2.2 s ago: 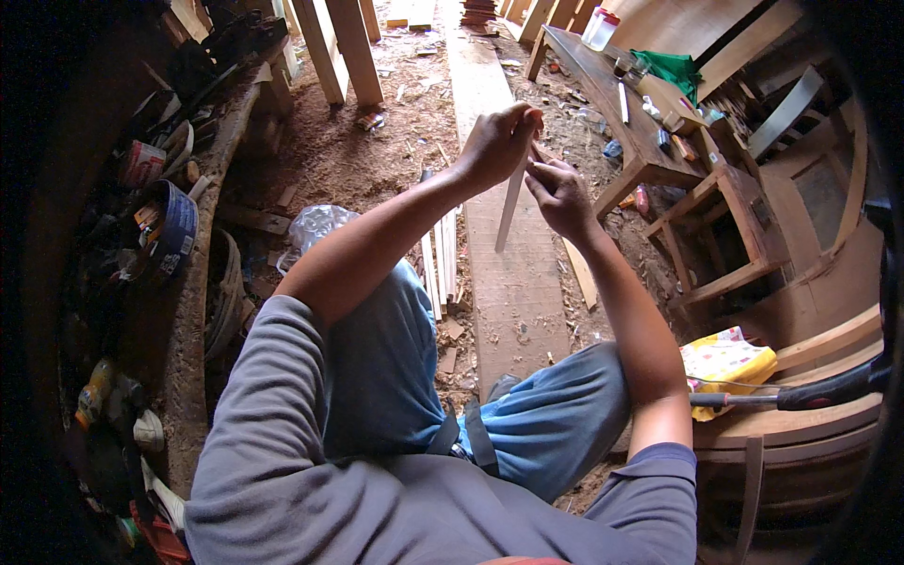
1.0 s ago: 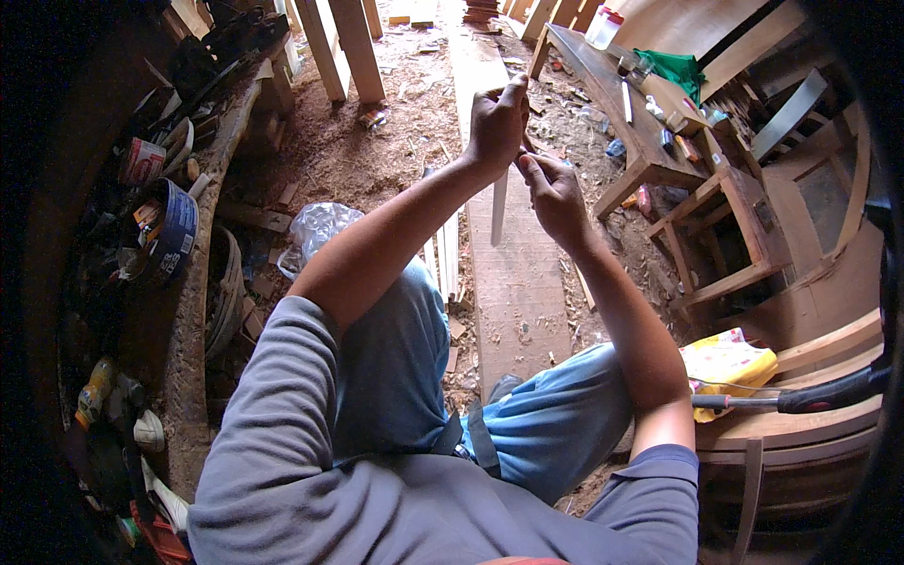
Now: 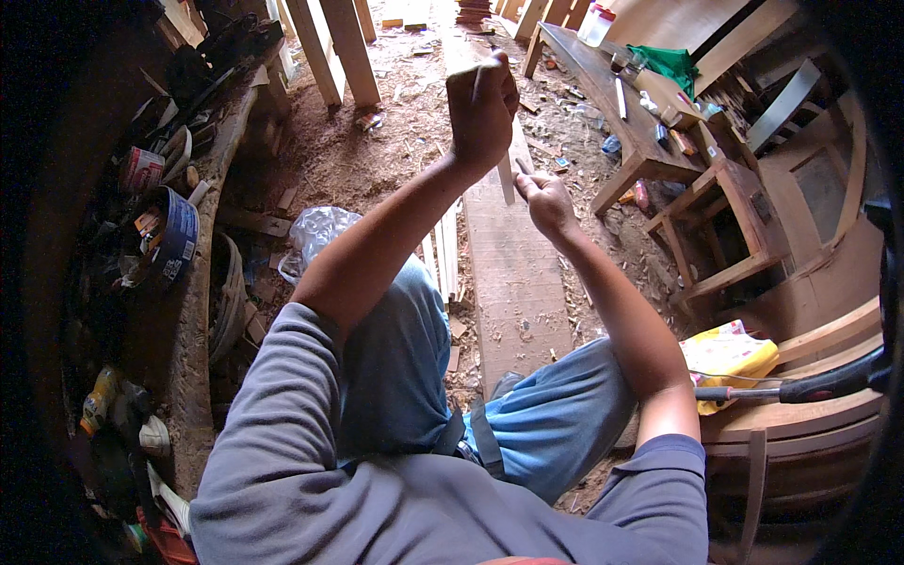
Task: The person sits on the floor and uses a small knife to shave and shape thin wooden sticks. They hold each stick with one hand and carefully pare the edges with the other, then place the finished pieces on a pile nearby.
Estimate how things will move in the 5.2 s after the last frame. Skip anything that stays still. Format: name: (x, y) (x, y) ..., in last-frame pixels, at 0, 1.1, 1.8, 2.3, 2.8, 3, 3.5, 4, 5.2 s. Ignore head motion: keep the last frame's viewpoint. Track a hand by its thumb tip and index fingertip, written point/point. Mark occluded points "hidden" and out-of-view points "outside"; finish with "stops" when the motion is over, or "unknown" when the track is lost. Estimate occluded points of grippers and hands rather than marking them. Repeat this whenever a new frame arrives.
thin wooden stick: (501, 147) (500, 151) (514, 154) (510, 145) (526, 155) (545, 172) (551, 175) (557, 178) (508, 213)
small flat brown shaping tool: (524, 168) (516, 164) (536, 192) (531, 196) (543, 196) (545, 194) (552, 187) (559, 179) (557, 127)
left hand: (503, 59)/(501, 98) (515, 65)/(510, 100) (518, 57)/(504, 108) (518, 62)/(503, 107) (520, 62)/(507, 114) (558, 90)/(542, 149) (587, 123)/(559, 172) (577, 109)/(551, 158) (551, 174)/(541, 188)
right hand: (516, 171)/(508, 178) (515, 169)/(506, 184) (531, 188)/(531, 206) (536, 188)/(534, 201) (545, 183)/(543, 196) (545, 178)/(539, 194) (550, 174)/(549, 191) (559, 167)/(559, 182) (550, 157)/(541, 125)

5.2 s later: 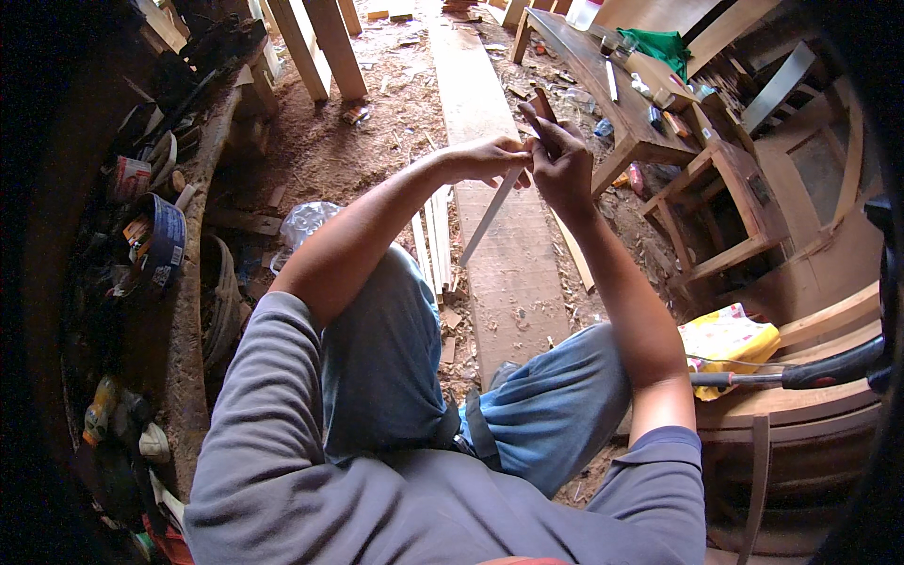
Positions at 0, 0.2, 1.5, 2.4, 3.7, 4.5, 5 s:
thin wooden stick: (497, 201) (470, 194) (424, 164) (418, 160) (415, 155) stops
left hand: (539, 158)/(530, 173) (538, 137)/(523, 169) (530, 123)/(500, 148) (532, 122)/(498, 143) (531, 118)/(500, 136) (537, 116)/(503, 133) (534, 119)/(497, 138)
right hand: (537, 141)/(527, 108) (541, 134)/(535, 108) (541, 125)/(537, 123) stops

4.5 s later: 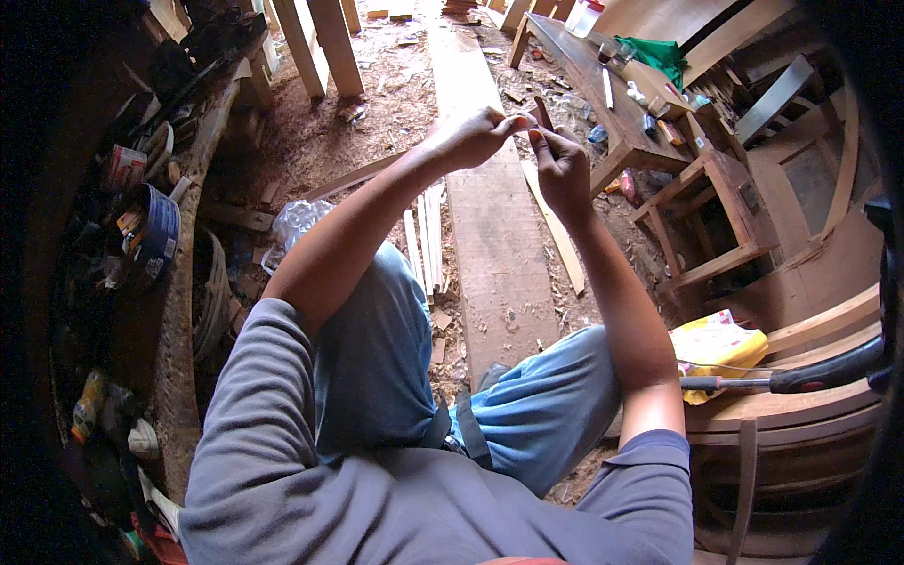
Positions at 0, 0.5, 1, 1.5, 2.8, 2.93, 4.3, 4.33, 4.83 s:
left hand: (536, 120)/(500, 136) (532, 124)/(494, 141) (527, 122)/(486, 142) (528, 126)/(486, 145) (510, 120)/(483, 139) (507, 120)/(482, 138) (519, 123)/(488, 141) (519, 123)/(488, 141) (524, 130)/(494, 143)

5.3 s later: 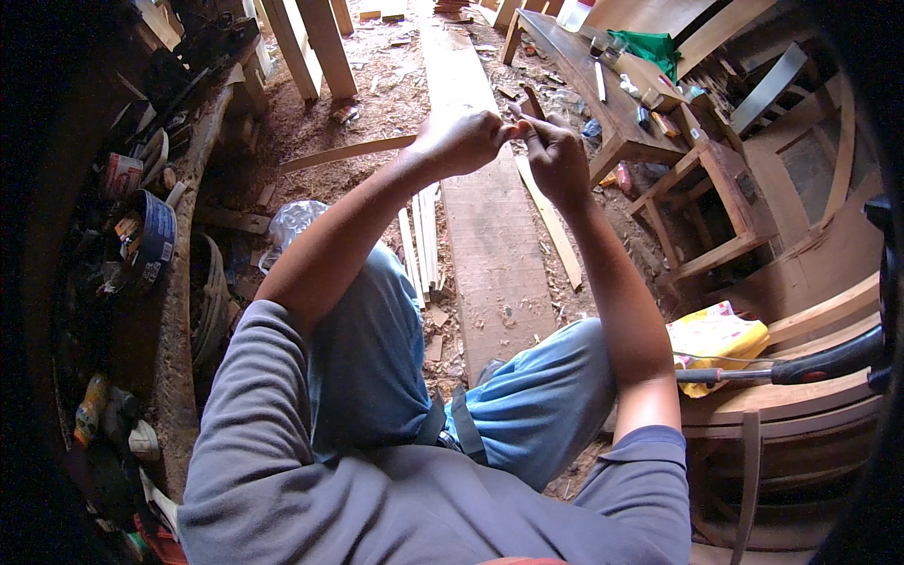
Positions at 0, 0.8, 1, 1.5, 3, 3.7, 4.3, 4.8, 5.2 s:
thin wooden stick: (395, 143) (390, 131) (389, 130) (389, 128) (442, 137) (502, 140) (531, 144) stops
small flat brown shaping tool: (533, 105) (531, 107) (527, 109) (531, 107) (531, 106) (582, 117) (620, 159) (631, 150) (633, 147)
left hand: (513, 132)/(485, 141) (507, 135)/(485, 135) (508, 134)/(488, 134) (508, 133)/(487, 133) (504, 111)/(484, 137) (484, 144)/(465, 136) (470, 132)/(463, 126) (467, 107)/(462, 132) (475, 130)/(454, 149)
right hand: (524, 125)/(518, 116) (523, 126)/(516, 118) (521, 127)/(514, 118) (523, 125)/(516, 117) (520, 125)/(521, 114) (570, 124)/(566, 115) (606, 159)/(606, 147) (622, 152)/(629, 136) (627, 153)/(627, 138)

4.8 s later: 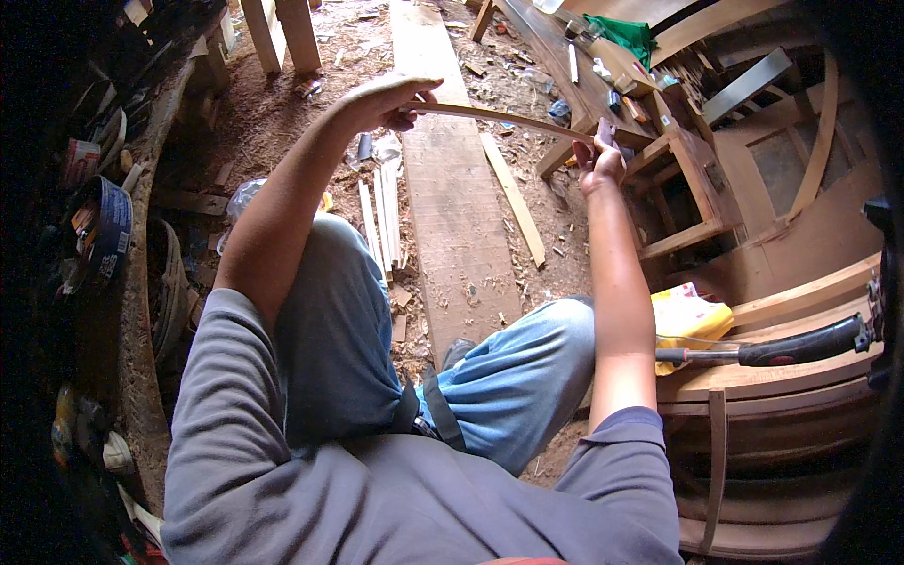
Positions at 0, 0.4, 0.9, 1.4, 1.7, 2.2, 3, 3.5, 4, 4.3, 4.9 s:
thin wooden stick: (501, 117) (508, 118) (496, 119) (502, 109) (518, 105) (518, 114) (523, 115) (508, 120) (496, 116) (470, 82) (470, 66)
small flat brown shaping tool: (605, 133) (607, 131) (525, 111) (548, 109) (497, 89) (531, 107) (547, 101) (530, 100) (519, 88) (501, 76) (449, 83)
left hand: (443, 82)/(435, 107) (450, 105)/(425, 124) (463, 97)/(441, 116) (471, 94)/(455, 114) (477, 92)/(464, 111) (476, 98)/(460, 115) (486, 100)/(460, 114) (481, 64)/(480, 117) (490, 110)/(495, 138) (465, 77)/(473, 96) (439, 65)/(459, 72)
right hand: (595, 135)/(603, 119) (601, 136)/(601, 121) (513, 127)/(515, 110) (537, 128)/(539, 107) (485, 122)/(485, 94) (521, 121)/(524, 98) (523, 127)/(537, 100) (518, 122)/(522, 102) (509, 115)/(510, 87) (491, 111)/(487, 78) (451, 124)/(440, 109)

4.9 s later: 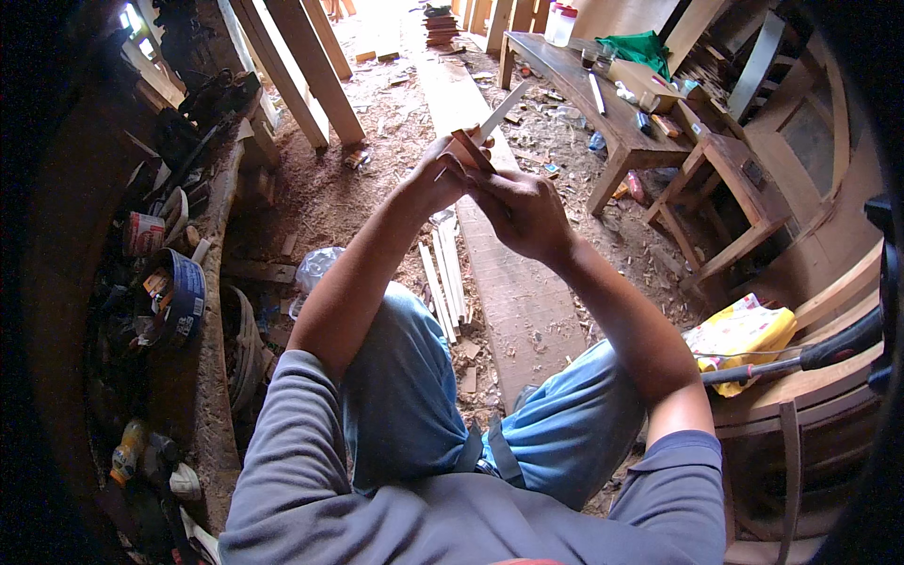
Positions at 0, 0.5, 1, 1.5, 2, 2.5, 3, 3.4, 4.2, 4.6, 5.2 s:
thin wooden stick: (489, 127) (467, 127) (456, 119) (469, 120) (542, 167) (511, 145) (523, 144) (517, 153) (535, 143) stops
small flat brown shaping tool: (469, 151) (487, 143) (491, 142) (498, 136) (603, 113) (524, 125) (572, 109) (559, 114) (544, 125) (542, 124) (531, 132)
left hand: (460, 133)/(481, 134) (459, 125)/(479, 134) (454, 113)/(476, 133) (461, 121)/(483, 135) (542, 173)/(529, 196) (501, 139)/(512, 167) (505, 139)/(514, 169) (512, 158)/(511, 182) (510, 165)/(497, 185) (520, 169)/(505, 187) (517, 175)/(501, 193)
right hand: (479, 189)/(467, 176) (485, 170)/(472, 157) (485, 166)/(472, 174) (491, 163)/(482, 150) (595, 125)/(579, 146) (517, 155)/(515, 132) (563, 141)/(562, 122) (554, 150)/(549, 121) (557, 155)/(546, 123) (556, 151)/(550, 131) (553, 161)/(534, 138)

